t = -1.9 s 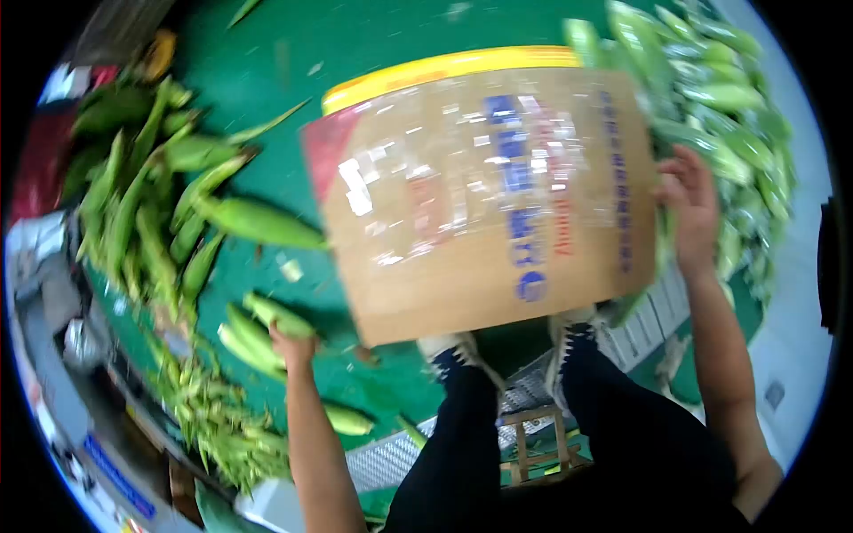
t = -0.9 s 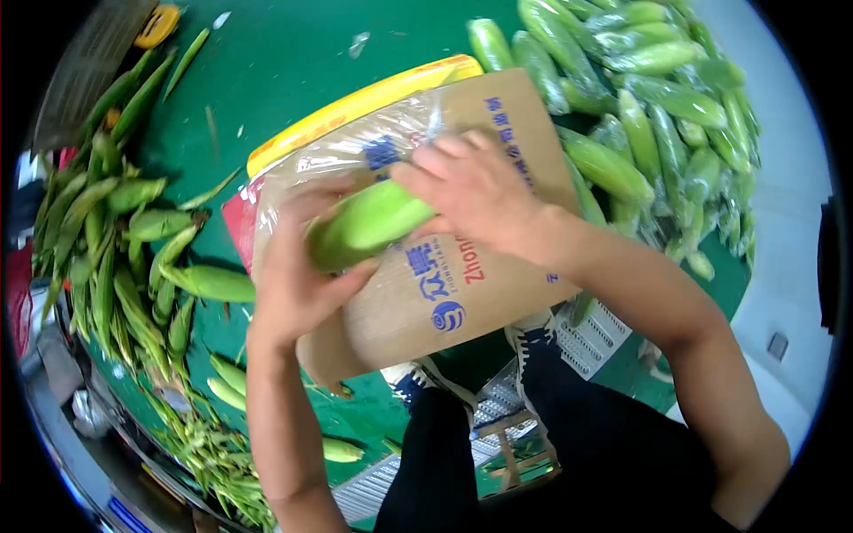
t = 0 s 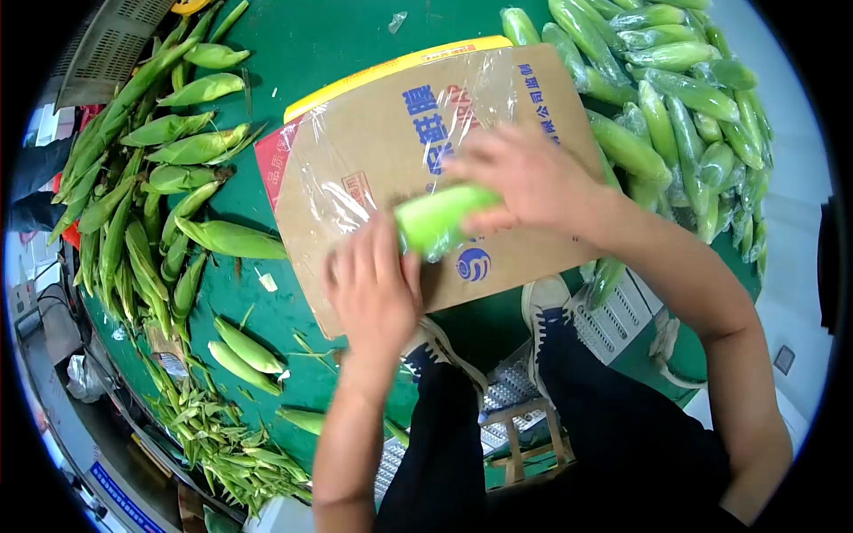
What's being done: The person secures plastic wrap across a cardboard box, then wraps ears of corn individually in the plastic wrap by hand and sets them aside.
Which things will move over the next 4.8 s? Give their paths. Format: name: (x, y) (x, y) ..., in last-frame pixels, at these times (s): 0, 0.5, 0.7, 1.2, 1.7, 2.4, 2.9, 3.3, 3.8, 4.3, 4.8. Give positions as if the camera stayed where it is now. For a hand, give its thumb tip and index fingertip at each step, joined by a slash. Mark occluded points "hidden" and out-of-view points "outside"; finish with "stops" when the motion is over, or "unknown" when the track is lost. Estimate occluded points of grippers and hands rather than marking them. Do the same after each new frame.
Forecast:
ear of corn in green husk: (440, 217) (417, 121) (473, 169) (521, 345) (420, 384) (618, 219) (702, 114) stops
ear of corn in green husk: (307, 421) (307, 421) (307, 421) (307, 421) (307, 421) (303, 425) (458, 128) (385, 139) (389, 147) (392, 134) (434, 138)
clear plastic wrap: (393, 147) (426, 71) (410, 102) (426, 178) (377, 181) (377, 181) (470, 82) (381, 109) (362, 117) (389, 99) (406, 109)
left hand: (404, 252)/(380, 210) (396, 145)/(404, 83) (417, 205)/(424, 148) (464, 394)/(475, 345) (338, 380)/(349, 357) (304, 413)/(307, 417) (412, 183)/(397, 121) (353, 214)/(307, 189) (281, 245)/(288, 239) (324, 102)/(276, 87) (405, 192)/(416, 137)
right hand: (468, 211)/(459, 150) (435, 148)/(423, 95) (440, 143)/(421, 117) (425, 207)/(379, 162) (483, 406)/(459, 351) (705, 117)/(687, 109) (579, 116)/(567, 131) (432, 182)/(422, 111) (468, 183)/(451, 125) (400, 118)/(414, 47) (448, 211)/(444, 167)

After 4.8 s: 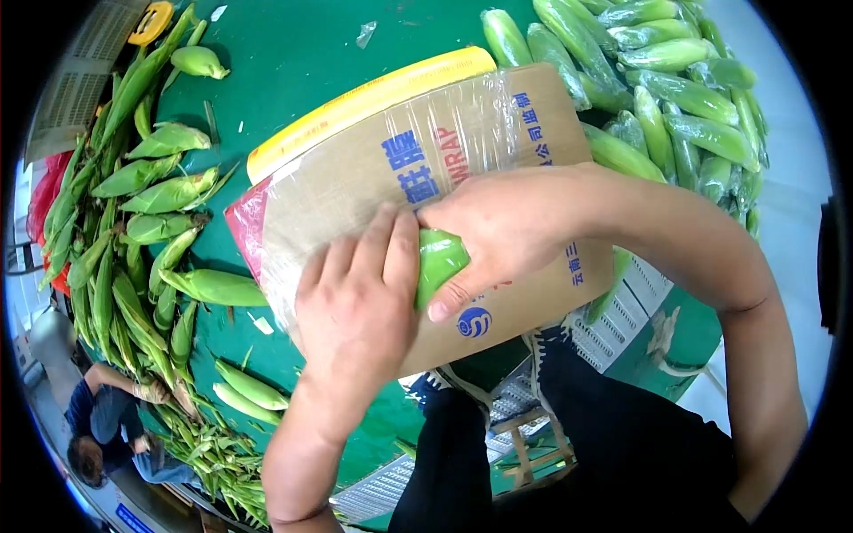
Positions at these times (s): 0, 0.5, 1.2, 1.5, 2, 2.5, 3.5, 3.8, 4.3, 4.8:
ear of corn in green husk: (433, 263) (533, 372) (450, 476) (436, 475) (420, 370) (709, 94) hidden hidden hidden hidden
ear of corn in green husk: (252, 388) (252, 388) (252, 388) (252, 388) (252, 388) (237, 399) (371, 224) (391, 242) (373, 207) (425, 246)
clear plastic wrap: (386, 160) (411, 242) (392, 190) (392, 190) (392, 190) (392, 190) (358, 157) (359, 171) (370, 138) (389, 153)
left hand: (398, 274)/(404, 214) (469, 418)/(466, 368) (437, 460)/(450, 413) (360, 433)/(413, 430) (276, 406)/(262, 391) (262, 400)/(240, 396) (297, 281)/(288, 265) (296, 338)/(296, 329) (317, 158)/(261, 133) (394, 261)/(406, 196)
right hand: (447, 298)/(437, 231) (409, 246)/(355, 202) (511, 434)/(495, 417) (512, 470)/(491, 452) (538, 400)/(502, 367) (607, 169)/(608, 171) (431, 233)/(420, 162) (461, 263)/(442, 202) (388, 210)/(384, 132) (441, 270)/(434, 224)

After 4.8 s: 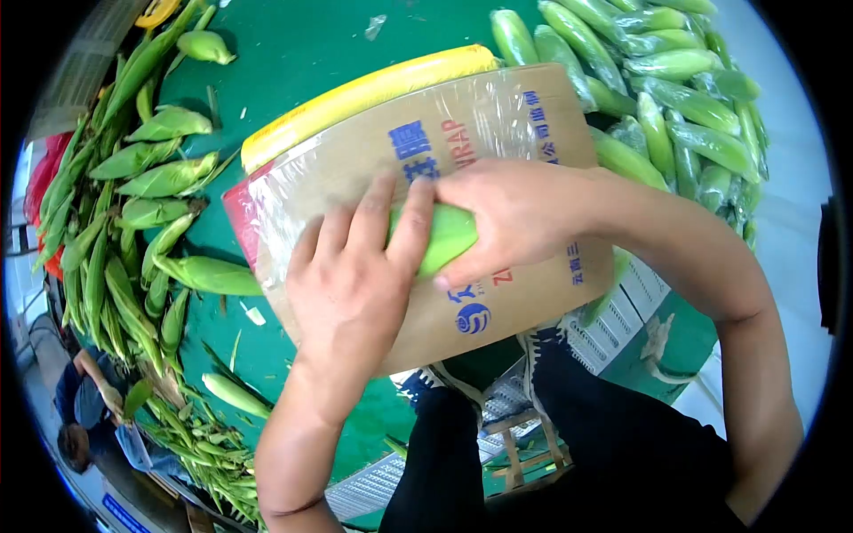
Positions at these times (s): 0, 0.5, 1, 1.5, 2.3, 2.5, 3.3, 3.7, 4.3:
ear of corn in green husk: (429, 236) (515, 385) (441, 407) (686, 121) (636, 126) stops
pale green ear of corn: (237, 396) (237, 396) (237, 396) (233, 391) (232, 256) (424, 171) (384, 169) (440, 281) (417, 187)
clear plastic wrap: (393, 144) (399, 230) (387, 189) (387, 189) (409, 178) (473, 158) (347, 150) (387, 182) (397, 119)
left hand: (397, 250)/(413, 183) (458, 428)/(473, 381) (367, 429)/(364, 379) (248, 398)/(242, 399) (280, 307)/(217, 285) (396, 237)/(381, 155) (258, 283)/(259, 279) (414, 310)/(397, 272) (379, 203)/(392, 131)
right hand: (445, 260)/(439, 214) (405, 233)/(355, 185) (504, 438)/(477, 383) (657, 159)/(663, 150) (529, 181)/(554, 187) (544, 176)/(549, 180) (456, 209)/(408, 149) (474, 300)/(438, 242) (428, 211)/(420, 156)

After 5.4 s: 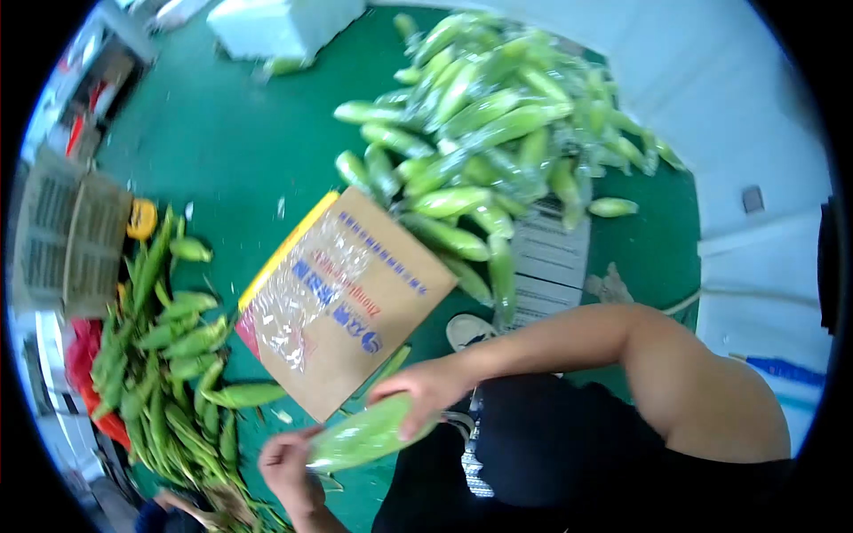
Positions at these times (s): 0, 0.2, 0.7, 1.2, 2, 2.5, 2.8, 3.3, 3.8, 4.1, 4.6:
pale green ear of corn: (367, 433) (271, 436) (525, 72) stops
left hand: (304, 452)/(302, 429) (254, 474)/(242, 433) (408, 494)/(383, 469) (466, 462)/(459, 437) (515, 457)/(508, 449) (506, 442)/(500, 437) (512, 458)/(507, 449) (505, 482)/(501, 461) (511, 486)/(508, 464) (506, 460)/(510, 442) (502, 475)/(501, 454)
right hand: (408, 447)/(369, 414) (362, 506)/(308, 446) (487, 121)/(496, 123) outside outside outside outside outside outside outside outside

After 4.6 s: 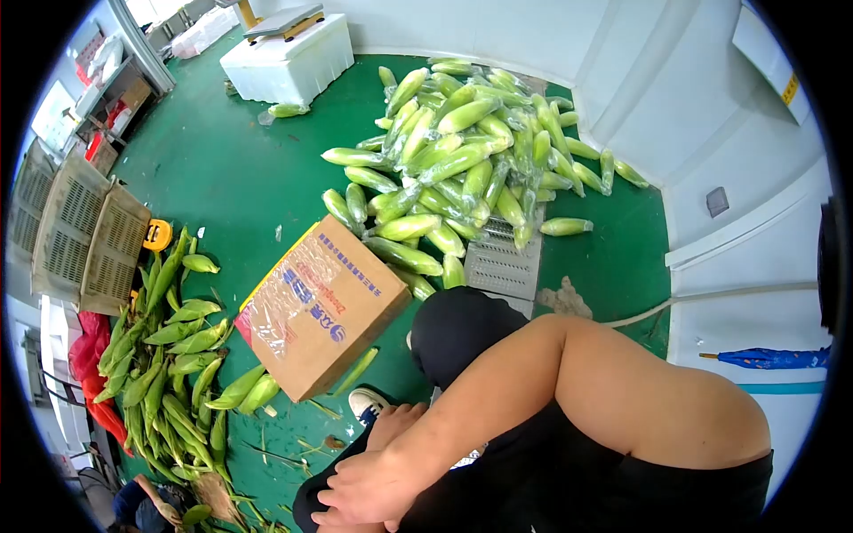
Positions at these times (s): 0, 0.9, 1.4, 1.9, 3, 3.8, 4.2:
left hand: (424, 435)/(425, 417) (436, 435)/(440, 420) (439, 417)/(437, 411) (439, 421)/(438, 409) (439, 421)/(436, 407) (440, 417)/(437, 409) (440, 414)/(439, 408)

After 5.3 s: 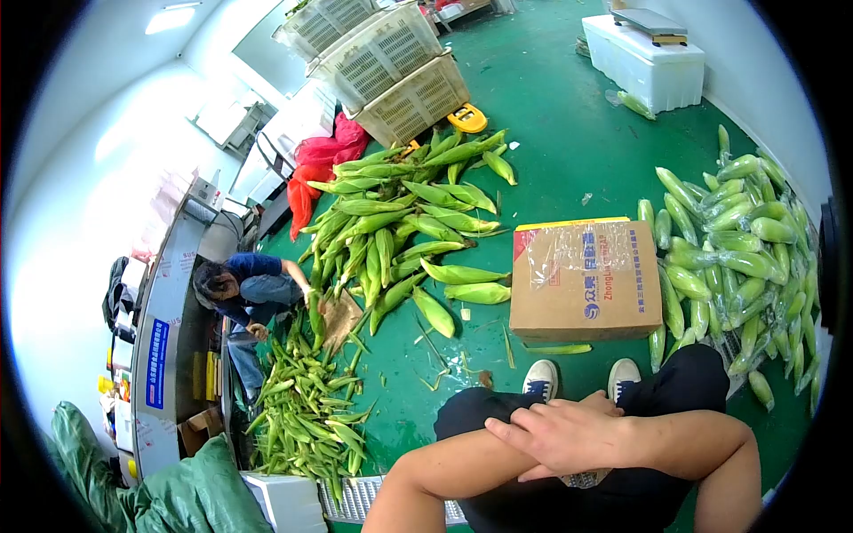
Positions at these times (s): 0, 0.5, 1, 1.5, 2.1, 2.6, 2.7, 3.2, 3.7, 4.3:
ear of corn in green husk: (433, 312) (433, 312) (433, 312) (433, 312) (437, 313) (452, 340) (452, 340) (460, 330) (472, 338) (455, 338)
left hand: (611, 431)/(609, 426) (602, 442)/(610, 431) (602, 438)/(609, 430) (480, 325)/(484, 322) (444, 313)/(443, 327) (443, 349)/(442, 357) (438, 330)/(436, 338) (440, 305)/(443, 313) (457, 323)/(454, 341) (464, 354)/(446, 344)
right hand: (525, 476)/(492, 421) (527, 474)/(496, 419) (527, 475)/(495, 420) (628, 312)/(615, 269) (612, 284)/(611, 276) (607, 291)/(605, 283) (607, 290)/(605, 283) (606, 290)/(605, 283) (607, 289)/(606, 283) (615, 283)/(619, 275)

